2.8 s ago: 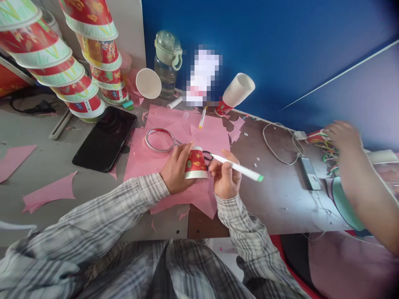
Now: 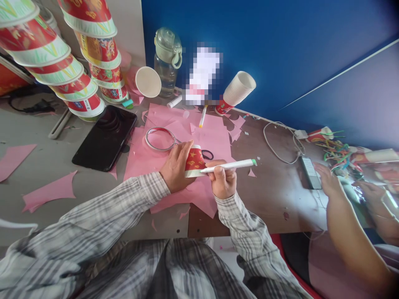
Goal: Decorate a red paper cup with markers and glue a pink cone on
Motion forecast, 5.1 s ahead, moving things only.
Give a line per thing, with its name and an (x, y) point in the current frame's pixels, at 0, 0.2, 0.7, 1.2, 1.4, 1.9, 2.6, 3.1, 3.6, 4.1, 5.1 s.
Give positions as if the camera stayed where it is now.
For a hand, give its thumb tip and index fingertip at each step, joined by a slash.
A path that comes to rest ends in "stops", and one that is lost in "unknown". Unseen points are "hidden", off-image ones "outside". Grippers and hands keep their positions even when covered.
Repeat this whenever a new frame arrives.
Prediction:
right hand: (219, 168)/(207, 166) (219, 167)/(207, 168) (219, 166)/(209, 169) (221, 163)/(213, 157) (222, 162)/(213, 160) (222, 159)/(213, 160) (221, 159)/(214, 160) (220, 159)/(213, 160) (224, 160)/(217, 165) (220, 158)/(214, 159) (225, 158)/(218, 161)

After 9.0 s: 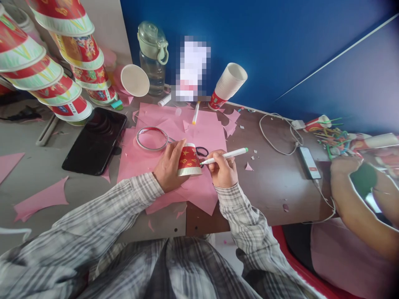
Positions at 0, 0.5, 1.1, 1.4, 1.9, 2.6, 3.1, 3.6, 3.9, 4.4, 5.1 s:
white marker with green end: (224, 156) (223, 158) (219, 170) (209, 174) (227, 167) (216, 165) (217, 163) (225, 156) stops
left hand: (196, 172)/(186, 141) (196, 171)/(186, 140) (197, 166)/(179, 135) (198, 173)/(183, 137) (197, 173)/(185, 139) stops
right hand: (215, 153)/(209, 159) (214, 156)/(209, 163) (205, 170)/(206, 153) (205, 168)/(199, 156) (215, 165)/(211, 152) (201, 169)/(194, 167) (204, 166)/(197, 166) (216, 159)/(205, 160) stops

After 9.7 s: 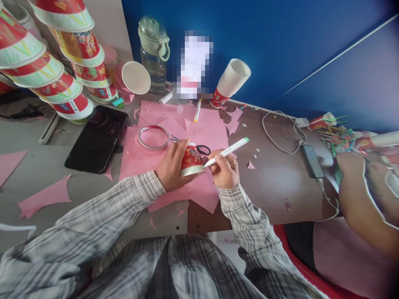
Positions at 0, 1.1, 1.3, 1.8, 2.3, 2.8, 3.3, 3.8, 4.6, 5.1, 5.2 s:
white marker with green end: (227, 153) (228, 161) (222, 166) (208, 174) (226, 162) (224, 162) (224, 161) (222, 161) (223, 160) stops
right hand: (217, 155)/(210, 159) (218, 154)/(214, 146) (209, 165)/(208, 149) (204, 169)/(195, 158) (222, 163)/(208, 153) (214, 162)/(203, 164) (213, 160)/(202, 163) (213, 160)/(203, 163) (212, 159)/(203, 164) (216, 157)/(207, 159) (214, 159)/(206, 160)

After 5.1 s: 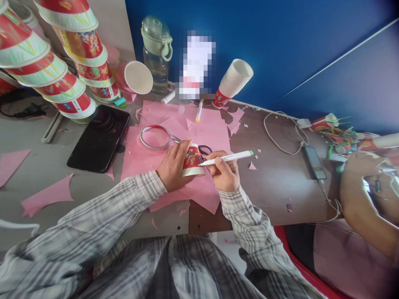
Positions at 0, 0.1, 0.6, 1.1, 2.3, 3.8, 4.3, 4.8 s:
white marker with green end: (226, 159) (227, 159) (229, 159) (230, 157) (233, 160) (215, 184) (231, 171) (213, 184)
left hand: (201, 174)/(193, 140) (201, 174)/(193, 140) (202, 175)/(193, 140) (201, 174)/(192, 141) (198, 169)/(192, 140) (202, 182)/(190, 139) stops
right hand: (219, 158)/(209, 159) (216, 160)/(208, 161) (218, 157)/(211, 160) (221, 155)/(212, 159) (225, 158)/(215, 156) (207, 180)/(201, 163) (228, 167)/(222, 151) (202, 187)/(197, 166)

